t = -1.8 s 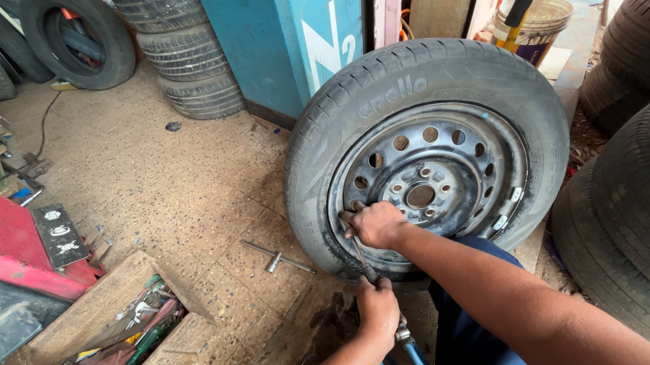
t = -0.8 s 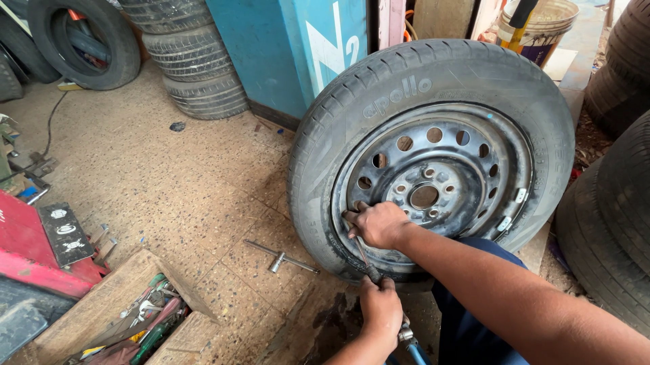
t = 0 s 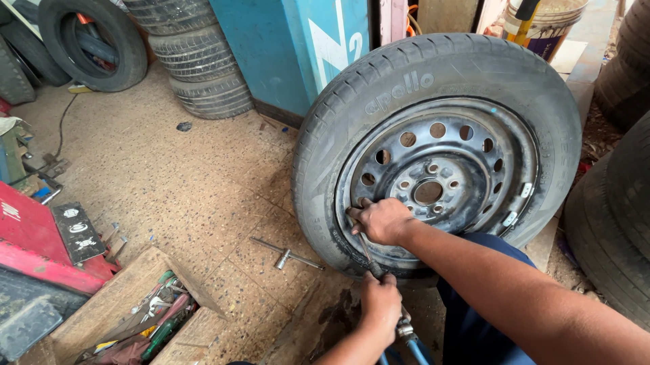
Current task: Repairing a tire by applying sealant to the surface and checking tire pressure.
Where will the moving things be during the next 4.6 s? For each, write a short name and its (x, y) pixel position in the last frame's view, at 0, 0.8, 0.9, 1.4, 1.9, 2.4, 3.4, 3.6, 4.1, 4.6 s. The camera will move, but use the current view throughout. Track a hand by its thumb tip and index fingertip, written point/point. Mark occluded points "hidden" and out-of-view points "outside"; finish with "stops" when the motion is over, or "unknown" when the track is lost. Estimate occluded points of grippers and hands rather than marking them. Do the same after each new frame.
tire inflator with blue coiled hose: (379, 275) (374, 278) (369, 276) (361, 276) (358, 277) stops
left hand: (393, 276)/(383, 274) (386, 274)/(376, 276) (382, 274)/(374, 279) (376, 275)/(358, 270) (378, 273)/(363, 272) stops

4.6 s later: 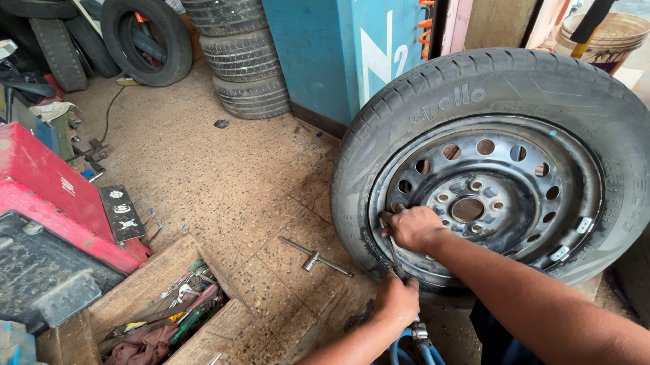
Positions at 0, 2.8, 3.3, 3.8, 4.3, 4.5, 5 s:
tire inflator with blue coiled hose: (402, 276) outside stops
red dial tire pressure gauge: hidden outside (433, 351) (442, 336) (415, 331) (412, 330) (411, 325)
left hand: (414, 278)/(398, 276) outside (364, 300)/(374, 295) (401, 287)/(386, 274) (408, 285)/(413, 288) stops

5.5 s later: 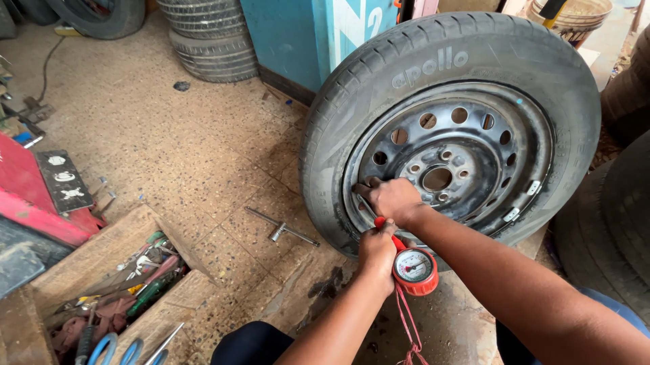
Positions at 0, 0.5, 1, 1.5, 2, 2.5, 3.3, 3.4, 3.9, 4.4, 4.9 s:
tire inflator with blue coiled hose: (86, 339) (86, 339) (86, 339) (86, 339) (86, 339) (79, 325) (382, 281) (381, 271) (382, 261) stops
red dial tire pressure gauge: (400, 247) (399, 249) (395, 250) (125, 288) (19, 361) outside stops
left hand: (391, 220)/(398, 227) (395, 220)/(404, 229) (395, 223)/(404, 232) (163, 272)/(158, 269) (45, 348)/(31, 349) (123, 313)/(113, 304) (395, 285)/(386, 281) (394, 276)/(387, 273) (398, 265)/(389, 263) (393, 265)/(382, 259) (390, 268)/(381, 258)
right hand: (367, 204)/(357, 188) (368, 201)/(357, 186) (377, 205)/(367, 195) (385, 201)/(376, 169) (383, 201)/(373, 172) (378, 204)/(370, 173) (361, 204)/(359, 194) (362, 208)/(360, 195) (356, 214)/(350, 197) stops

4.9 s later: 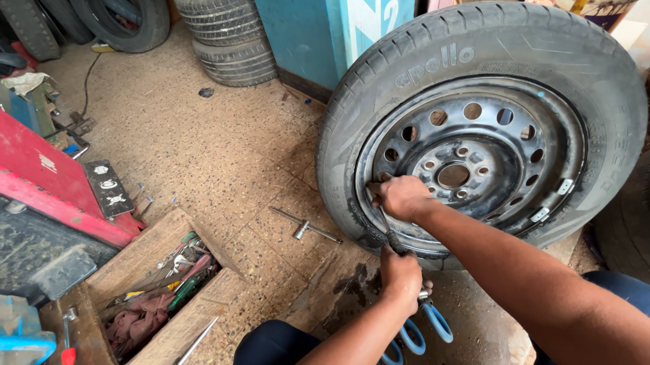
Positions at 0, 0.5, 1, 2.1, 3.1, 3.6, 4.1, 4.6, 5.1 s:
tire inflator with blue coiled hose: (398, 246) (397, 246) (404, 250) (411, 241) (415, 245) (420, 249) (420, 246) (422, 241) (420, 237)
left hand: (413, 257)/(403, 248) (411, 257)/(399, 246) (413, 253)/(404, 243) (409, 244)/(404, 244) stops
right hand: (374, 202)/(372, 191) (376, 202)/(382, 192) (379, 202)/(384, 190) (373, 196)/(376, 184) (376, 193)/(376, 185) (380, 192)/(378, 185) (377, 194)/(379, 183) (376, 195)/(378, 186) (378, 186)/(376, 186)

